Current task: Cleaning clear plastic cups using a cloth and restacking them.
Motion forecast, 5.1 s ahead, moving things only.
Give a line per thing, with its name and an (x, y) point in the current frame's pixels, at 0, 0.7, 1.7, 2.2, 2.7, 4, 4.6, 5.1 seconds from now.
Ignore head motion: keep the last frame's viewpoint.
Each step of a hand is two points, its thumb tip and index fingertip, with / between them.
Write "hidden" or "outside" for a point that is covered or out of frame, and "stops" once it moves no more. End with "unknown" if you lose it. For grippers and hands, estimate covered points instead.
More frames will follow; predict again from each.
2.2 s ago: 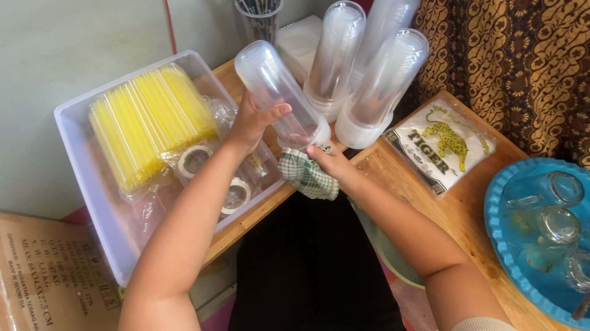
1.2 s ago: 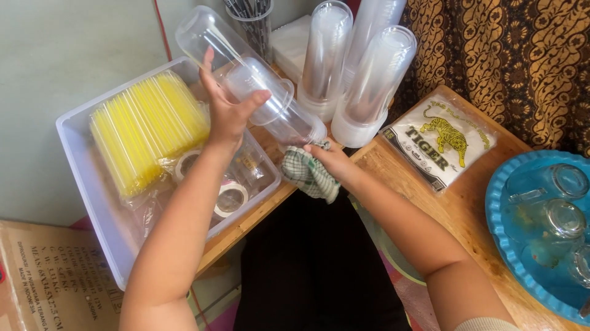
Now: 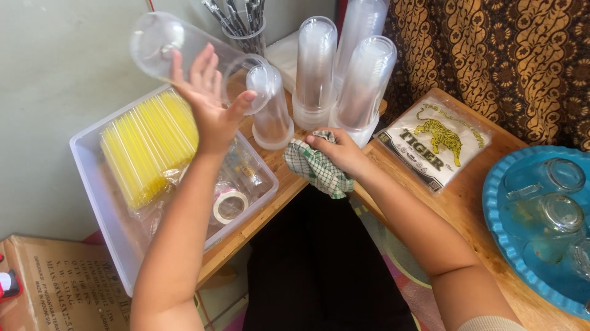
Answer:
clear plastic cup: (198, 63) (285, 139) (309, 167) (321, 190) (312, 172) (324, 178) (322, 185) (324, 188)
green checkered cloth: (316, 166) (332, 168) (319, 182) (318, 188) (313, 176) (312, 171) (302, 174) (308, 178)
left hand: (249, 95)/(174, 52) (325, 164)/(272, 122) (333, 203)/(299, 150) (342, 225)/(338, 175) (318, 189)/(315, 161) (327, 197)/(310, 157) (330, 196)/(320, 162) (334, 206)/(330, 173)
right hand: (306, 137)/(309, 150) (333, 166)/(338, 146) (319, 181)/(314, 166) (328, 224)/(341, 188) (329, 188)/(323, 158) (316, 196)/(322, 161) (319, 195)/(317, 161) (311, 204)/(319, 161)

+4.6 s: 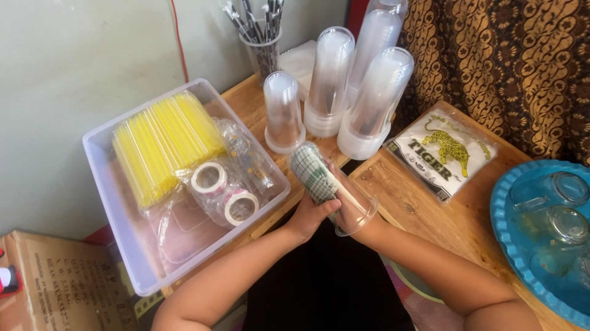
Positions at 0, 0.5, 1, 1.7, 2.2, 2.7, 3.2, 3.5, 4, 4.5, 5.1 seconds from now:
clear plastic cup: (332, 188) (333, 191) (333, 186) (310, 196) (285, 171) (304, 192) (298, 177) (304, 176) (326, 153) (308, 162) (301, 165)
green checkered cloth: (315, 175) (319, 180) (327, 181) (329, 195) (347, 185) (338, 197) (331, 195) (339, 199) (346, 187) (337, 190) (334, 189)
left hand: (340, 198)/(330, 165) (343, 209)/(339, 177) (342, 207)/(321, 160) (343, 214)/(302, 168) (324, 191)/(268, 140) (339, 208)/(293, 158) (350, 221)/(287, 162) (343, 223)/(329, 177) (338, 217)/(311, 155) (341, 215)/(302, 158) (340, 214)/(308, 167)
right hand: (332, 196)/(330, 163) (322, 206)/(330, 163) (332, 204)/(337, 171) (328, 202)/(332, 174) (335, 198)/(337, 167) (345, 181)/(324, 179) (339, 186)/(321, 188) (354, 178)/(324, 194) (366, 169)/(340, 177) (356, 177)/(332, 182) (339, 182)/(333, 176)

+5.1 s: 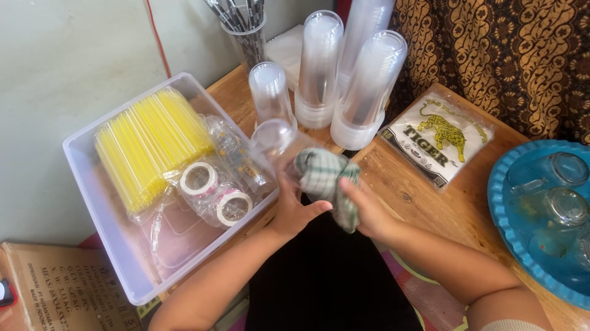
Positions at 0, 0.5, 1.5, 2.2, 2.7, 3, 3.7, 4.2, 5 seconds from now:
clear plastic cup: (292, 158) (292, 154) (297, 209) (311, 170) (344, 198) (318, 166) (321, 163) (345, 194) (338, 182)
green checkered cloth: (328, 181) (327, 178) (327, 194) (349, 172) (370, 166) (323, 199) (331, 197) (373, 169) (372, 173)
left hand: (334, 207)/(299, 160) (334, 198)/(301, 154) (339, 212)/(295, 168) (333, 209)/(290, 151) (343, 236)/(317, 162) (341, 231)/(314, 160) (329, 206)/(295, 149) (345, 231)/(326, 162) (327, 204)/(321, 156)
right hand: (333, 174)/(327, 167) (329, 185)/(323, 176) (318, 228)/(310, 185) (351, 234)/(361, 129) (357, 179)/(372, 162) (317, 245)/(325, 202) (326, 225)/(319, 198) (353, 184)/(368, 156) (362, 179)/(363, 159)

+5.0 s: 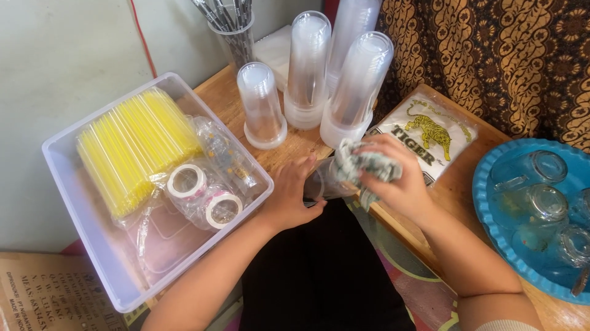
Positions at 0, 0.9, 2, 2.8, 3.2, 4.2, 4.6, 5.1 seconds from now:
clear plastic cup: (332, 179) (324, 189) (326, 192) (324, 194) (328, 190) (324, 188) (317, 196) (327, 196)
green checkered cloth: (365, 169) (338, 207) (346, 205) (348, 213) (355, 180) (346, 186) (333, 200) (352, 193)
left hand: (320, 201)/(315, 153) (332, 207)/(321, 162) (332, 213)/(328, 167) (332, 211)/(327, 166) (334, 213)/(322, 164) (334, 211)/(321, 168) (334, 217)/(325, 169) (340, 218)/(331, 175)
right hand: (356, 175)/(356, 155) (341, 220)/(331, 204) (340, 220)/(344, 197) (342, 219)/(342, 213) (347, 185)/(351, 163) (340, 199)/(341, 171) (338, 233)/(330, 194) (345, 198)/(341, 184)

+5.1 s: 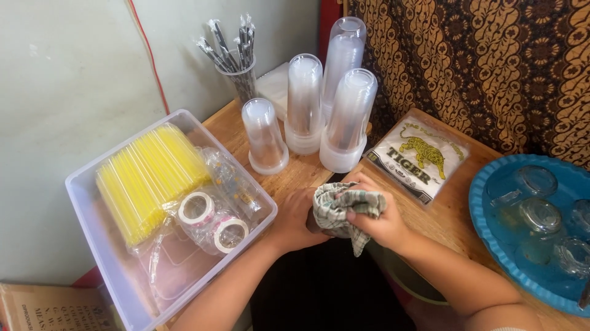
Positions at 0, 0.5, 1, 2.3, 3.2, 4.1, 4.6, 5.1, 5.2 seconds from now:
clear plastic cup: (324, 215) (322, 212) (313, 203) (315, 204) (322, 217) (320, 220) (326, 269) (322, 257) (320, 264)
green checkered cloth: (347, 211) (345, 194) (361, 184) (345, 193) (342, 195) (327, 216) (328, 212) (340, 206) (334, 213)
left hand: (338, 235)/(327, 195) (339, 241)/(323, 191) (283, 187)/(319, 187) (309, 202)/(314, 179) (334, 219)/(325, 189) (323, 214)/(319, 187) (340, 280)/(353, 245) (338, 252)/(343, 222) (340, 267)/(350, 236)
right hand: (340, 215)/(337, 202) (343, 185)/(340, 178) (362, 183)/(374, 168) (338, 184)/(340, 176) (332, 200)/(335, 183) (329, 247)/(324, 210) (317, 213)/(315, 195) (339, 200)/(335, 192) (331, 208)/(327, 199)

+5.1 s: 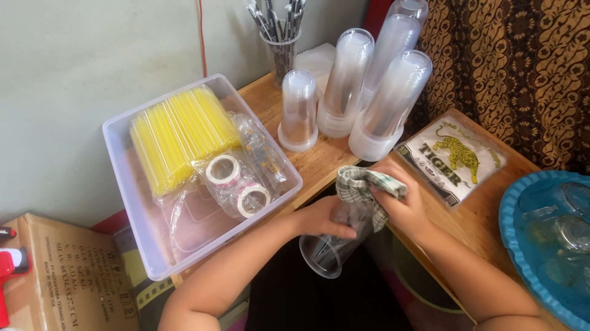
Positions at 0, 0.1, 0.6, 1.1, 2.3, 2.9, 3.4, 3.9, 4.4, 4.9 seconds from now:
clear plastic cup: (339, 237) (337, 243) (331, 242) (336, 251) (344, 183) (343, 193) (339, 179) (338, 26) (358, 45) (361, 56)
green checkered cloth: (368, 189) (360, 196) (361, 211) (352, 207) (338, 224) (357, 194) (373, 174) (347, 186) stops
left hand: (357, 234)/(365, 208) (357, 249)/(370, 222) (349, 226)/(364, 217) (352, 257)/(358, 249) (324, 171)/(331, 149) (330, 173)/(328, 146) (345, 190)/(304, 140) (374, 43)/(271, 21) (374, 50)/outside (377, 61)/(354, 12)
right hand: (367, 183)/(365, 174) (357, 190)/(355, 181) (360, 242)/(360, 207) (351, 196)/(348, 184) (341, 249)/(331, 223) (356, 204)/(357, 183) (374, 167)/(374, 155) (346, 178)/(344, 173) stops

